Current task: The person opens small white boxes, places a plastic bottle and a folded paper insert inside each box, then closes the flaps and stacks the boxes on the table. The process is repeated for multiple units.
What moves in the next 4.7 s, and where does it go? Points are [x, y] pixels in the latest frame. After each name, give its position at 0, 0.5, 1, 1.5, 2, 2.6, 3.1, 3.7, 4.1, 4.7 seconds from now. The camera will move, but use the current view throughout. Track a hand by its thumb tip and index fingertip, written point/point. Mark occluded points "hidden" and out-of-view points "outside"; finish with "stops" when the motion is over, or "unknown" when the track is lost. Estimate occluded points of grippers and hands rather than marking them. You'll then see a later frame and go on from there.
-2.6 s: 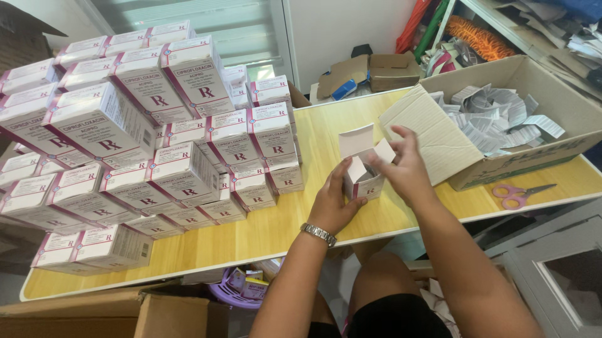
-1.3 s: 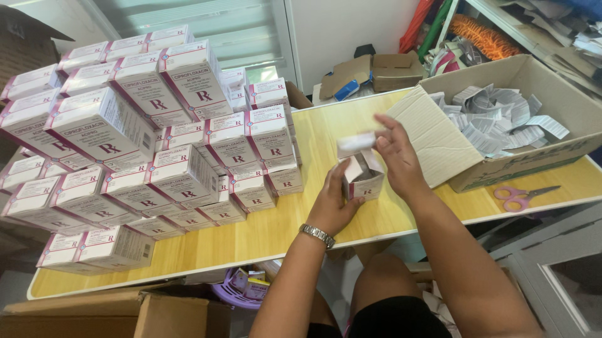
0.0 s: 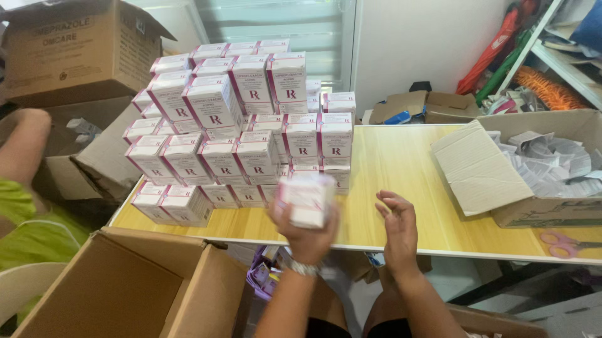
white and magenta Rx box: [307, 201] [250, 95] [245, 92] stops
folded paper insert: hidden hidden hidden [549, 149] [402, 189] [397, 197] stops
left hand: [333, 205]/[288, 202] [284, 114]/[224, 69] [387, 196]/[378, 172] [416, 237]/[416, 213] [401, 233]/[393, 206] outside outside outside/[462, 336] outside/[468, 337] [434, 323]/[438, 309]
right hand: [391, 214]/[386, 201] [368, 211]/[367, 207] [437, 197]/[443, 195] [534, 162]/[540, 158] [410, 214]/[400, 203] [523, 327]/[525, 322] outside outside outside outside

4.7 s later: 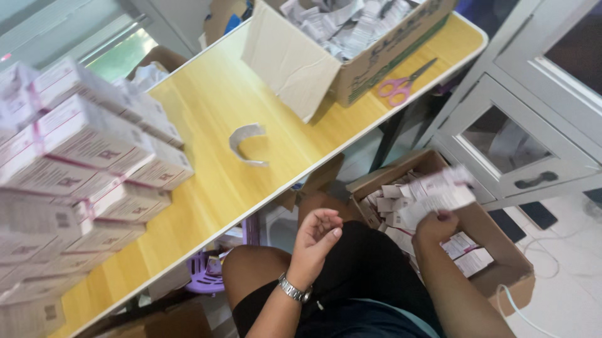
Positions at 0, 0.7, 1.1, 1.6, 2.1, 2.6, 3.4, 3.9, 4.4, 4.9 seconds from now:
white and magenta Rx box: [438, 195] [209, 157] [208, 160] [213, 155] [219, 163] [221, 161] [224, 163] [189, 163] [204, 154] [213, 155]
folded paper insert: [239, 143] [239, 143] [239, 143] [239, 143] [239, 143] [239, 143] [239, 143] [244, 133] [247, 107] [228, 164]
left hand: [338, 231]/[335, 215] [227, 209]/[201, 155] [192, 185]/[179, 154] [221, 208]/[156, 154] [208, 194]/[174, 157] [181, 203]/[185, 157] [209, 181]/[186, 155] [207, 192]/[98, 192] [198, 184]/[149, 164] [205, 186]/[148, 162]
right hand: [436, 208]/[446, 208] [231, 171]/[214, 149] [223, 200]/[201, 162] [223, 180]/[212, 153] [229, 209]/[229, 170] [214, 208]/[207, 201] [211, 199]/[207, 191] [232, 158]/[228, 130] [229, 123]/[220, 114] [200, 177]/[166, 164]

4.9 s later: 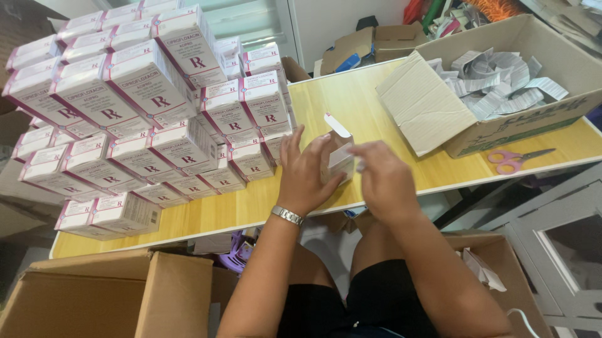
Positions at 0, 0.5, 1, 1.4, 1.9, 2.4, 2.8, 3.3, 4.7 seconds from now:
white and magenta Rx box: [337, 155] [339, 153] [350, 150] [349, 150] [362, 140] stops
folded paper insert: [361, 165] [368, 167] [378, 179] [373, 176] [379, 174] [301, 161] [222, 203] [199, 224] [267, 209]
left hand: [343, 173]/[326, 137] [349, 167]/[318, 136] [357, 178]/[333, 132] [359, 167]/[335, 138] [350, 211]/[321, 150] [295, 194]/[287, 182] [105, 325]/[96, 318] outside outside/[77, 312]
right hand: [366, 164]/[350, 144] [348, 164]/[358, 140] [359, 167]/[366, 150] [355, 163]/[371, 144] [372, 173]/[408, 139] [307, 173]/[300, 159] [257, 196]/[250, 190] [237, 219]/[237, 209] [292, 210]/[289, 204]

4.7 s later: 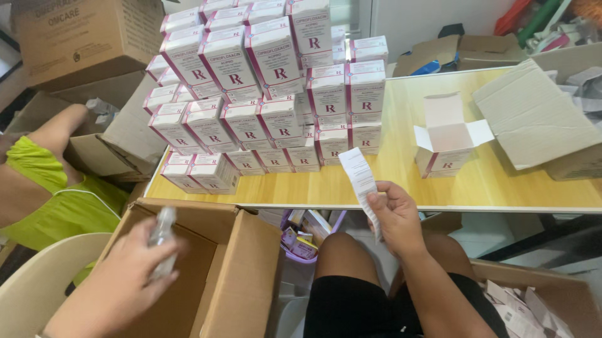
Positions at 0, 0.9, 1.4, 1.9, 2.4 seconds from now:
folded paper insert: [362, 184] [403, 190] [400, 198] [411, 201] [421, 214]
clear plastic bottle: [163, 246] [414, 178] [416, 188] [415, 188] [435, 208]
left hand: [176, 274]/[184, 243] [389, 173]/[414, 165] [385, 172]/[382, 167] [426, 215]/[407, 171] [432, 240]/[427, 187]
right hand: [373, 195]/[368, 189] [414, 193]/[431, 169] [398, 202]/[416, 173] [437, 190]/[432, 174] [430, 228]/[431, 189]

